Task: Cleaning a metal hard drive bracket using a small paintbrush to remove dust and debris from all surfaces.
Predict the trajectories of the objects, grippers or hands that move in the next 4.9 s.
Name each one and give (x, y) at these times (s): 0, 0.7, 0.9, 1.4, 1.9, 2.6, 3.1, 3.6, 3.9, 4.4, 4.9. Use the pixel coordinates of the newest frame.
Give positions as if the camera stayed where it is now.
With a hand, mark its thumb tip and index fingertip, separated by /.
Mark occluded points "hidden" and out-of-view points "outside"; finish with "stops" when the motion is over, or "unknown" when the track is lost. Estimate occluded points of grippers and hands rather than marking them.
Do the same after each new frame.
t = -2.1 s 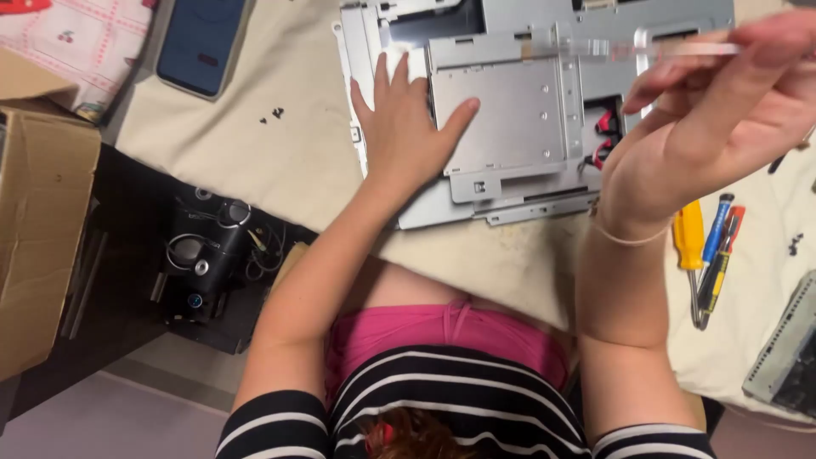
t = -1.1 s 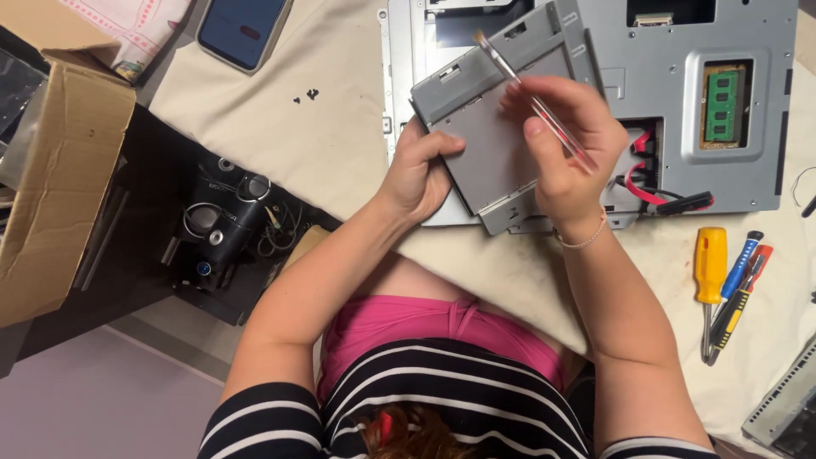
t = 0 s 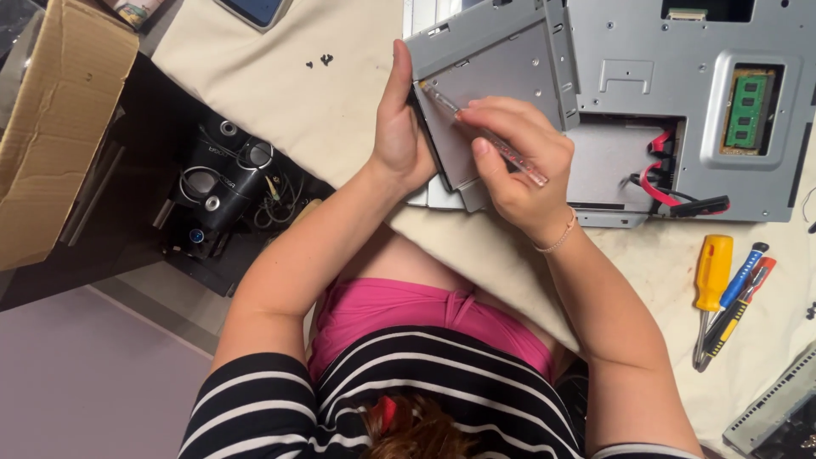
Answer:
small clear-handled paintbrush: (485, 133) (505, 120) (520, 109) (551, 89) (578, 76) (619, 100) (620, 104) (615, 103) (598, 112) (575, 128) (544, 148)
left hand: (399, 39)/(471, 40) (393, 39)/(480, 37) (394, 40)/(485, 40) (392, 39)/(481, 38) (393, 43)/(468, 36) (391, 43)/(470, 39) (388, 51)/(466, 41) stops
right hand: (478, 136)/(465, 118) (503, 122)/(490, 111) (515, 109)/(502, 96) (543, 95)/(530, 80) (575, 76)/(561, 66) (622, 64)/(586, 97) (606, 71)/(593, 121) (609, 68)/(586, 125) (587, 76)/(566, 129) (562, 99)/(559, 154) (530, 124)/(527, 155)

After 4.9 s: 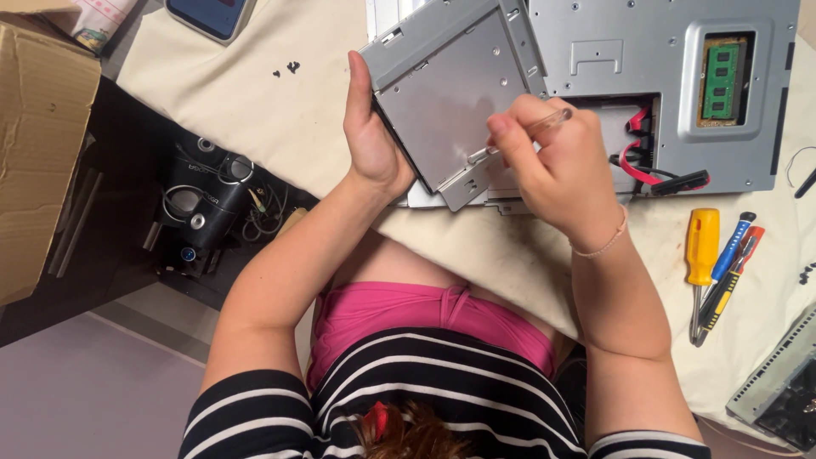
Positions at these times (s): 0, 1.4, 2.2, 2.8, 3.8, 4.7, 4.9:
grey metal drive bracket with drive: (451, 97) (454, 96) (456, 86) (457, 84) (457, 89) (434, 113) (448, 107)
small clear-handled paintbrush: (515, 139) (490, 185) (479, 169) (451, 145) (454, 145) (775, 119) (807, 138)
left hand: (352, 57)/(426, 45) (351, 53)/(429, 46) (359, 63)/(414, 50) (360, 62)/(415, 45) (358, 63)/(409, 47) (337, 95)/(398, 66) (351, 97)/(411, 57)
right hand: (498, 117)/(499, 148) (482, 177)/(466, 191) (477, 162)/(454, 170) (450, 153)/(430, 138) (457, 155)/(430, 141) (805, 109)/(713, 112) outside

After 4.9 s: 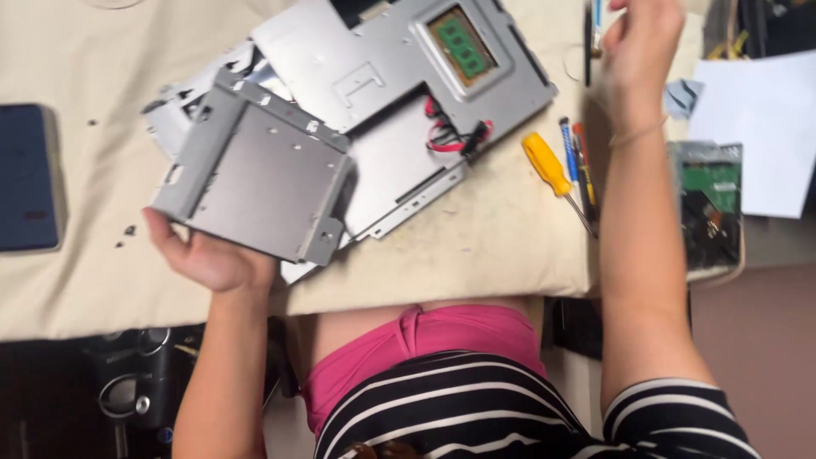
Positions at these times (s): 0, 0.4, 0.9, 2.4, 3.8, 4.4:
grey metal drive bracket with drive: (259, 172) (289, 147) (288, 132) (276, 126) (273, 148) (261, 153)
small clear-handled paintbrush: (552, 54) (631, 41) (643, 53) hidden hidden hidden
blue-handled double-ended brush: (597, 23) (597, 23) (597, 23) hidden (361, 99) (340, 138)
left hand: (151, 213)/(203, 149) (189, 176)/(223, 106) (188, 155)/(222, 92) (174, 165)/(207, 108) (174, 164)/(222, 122) (150, 169)/(217, 126)
right hand: outside/(633, 17) (644, 15)/(650, 32) (661, 31)/(667, 33) unknown

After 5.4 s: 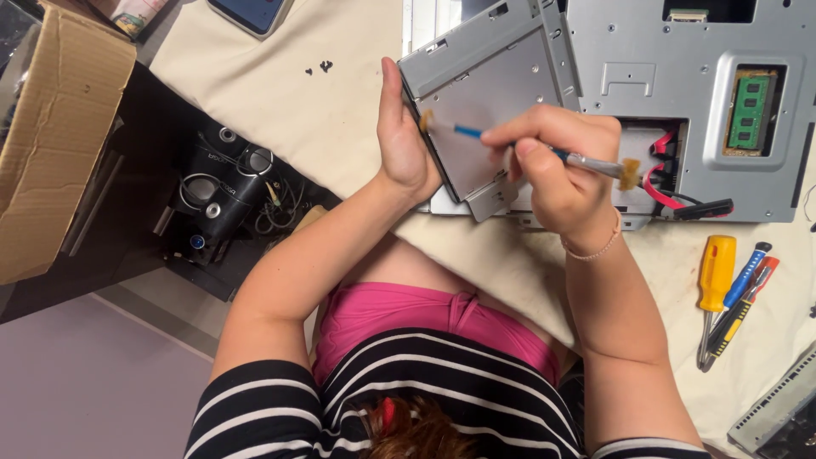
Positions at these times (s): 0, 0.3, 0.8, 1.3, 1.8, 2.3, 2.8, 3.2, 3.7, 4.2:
blue-handled double-ended brush: (529, 147) (543, 151) (552, 148) (571, 133) (596, 113) (639, 84) (635, 92) (636, 106) (620, 115) (591, 131)
right hand: (530, 133)/(492, 136) (534, 136)/(498, 140) (544, 131)/(508, 138) (565, 117)/(528, 125) (590, 102)/(552, 111) (633, 76)/(593, 82) (637, 87)/(596, 93) (631, 99)/(592, 109) (618, 101)/(577, 110) (581, 115)/(546, 123)

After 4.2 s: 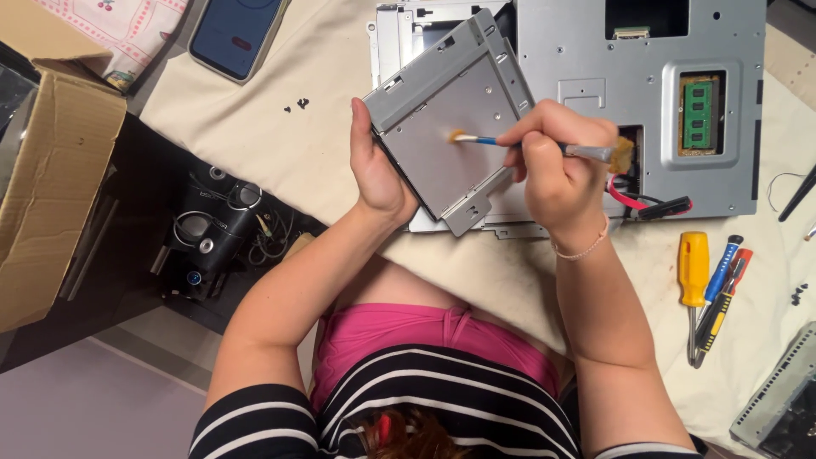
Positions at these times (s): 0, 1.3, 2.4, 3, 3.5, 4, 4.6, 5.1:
blue-handled double-ended brush: (539, 147) (537, 125) (510, 170) (497, 199) (502, 202) (514, 201) (574, 136) (585, 149)
right hand: (528, 133)/(499, 143) (522, 113)/(523, 106) (505, 160)/(480, 170) (491, 188)/(477, 199) (498, 188)/(484, 203) (507, 183)/(495, 204) (572, 137)/(548, 145) (582, 141)/(569, 159)

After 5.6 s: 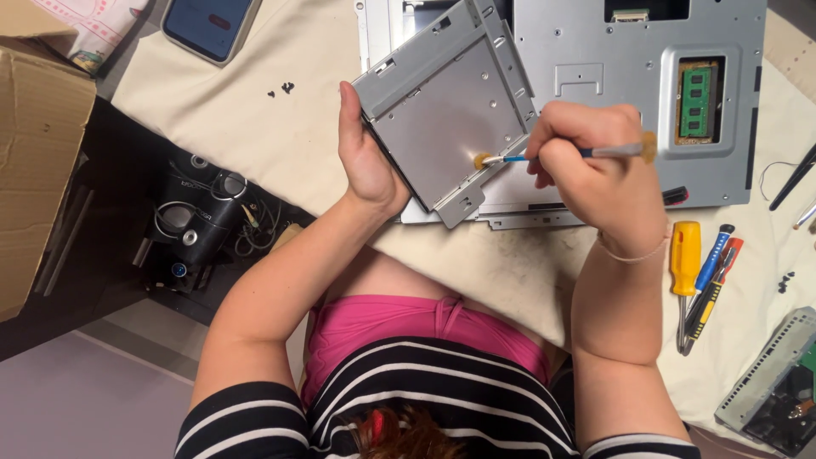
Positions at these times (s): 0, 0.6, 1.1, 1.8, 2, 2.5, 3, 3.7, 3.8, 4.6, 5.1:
blue-handled double-ended brush: (565, 154) (521, 181) (574, 209) (538, 229) (562, 206) (612, 147) (568, 93) outside outside (528, 32) (511, 51)
left hand: (343, 87)/(411, 69) (341, 87)/(412, 72) (343, 88)/(409, 68) (411, 112)/(409, 92) (407, 114)/(410, 103) (405, 120)/(411, 101) (404, 136)/(402, 115) (334, 103)/(418, 75) (329, 104)/(418, 71) (334, 99)/(415, 71) (332, 97)/(421, 72)
right hand: (561, 152)/(538, 167) (513, 180)/(497, 199) (559, 198)/(534, 213) (529, 219)/(514, 239) (560, 196)/(532, 214) (612, 142)/(583, 143) (573, 75)/(548, 77) outside/(502, 8) outside/(499, 1) outside/(483, 33) (475, 25)/(472, 55)

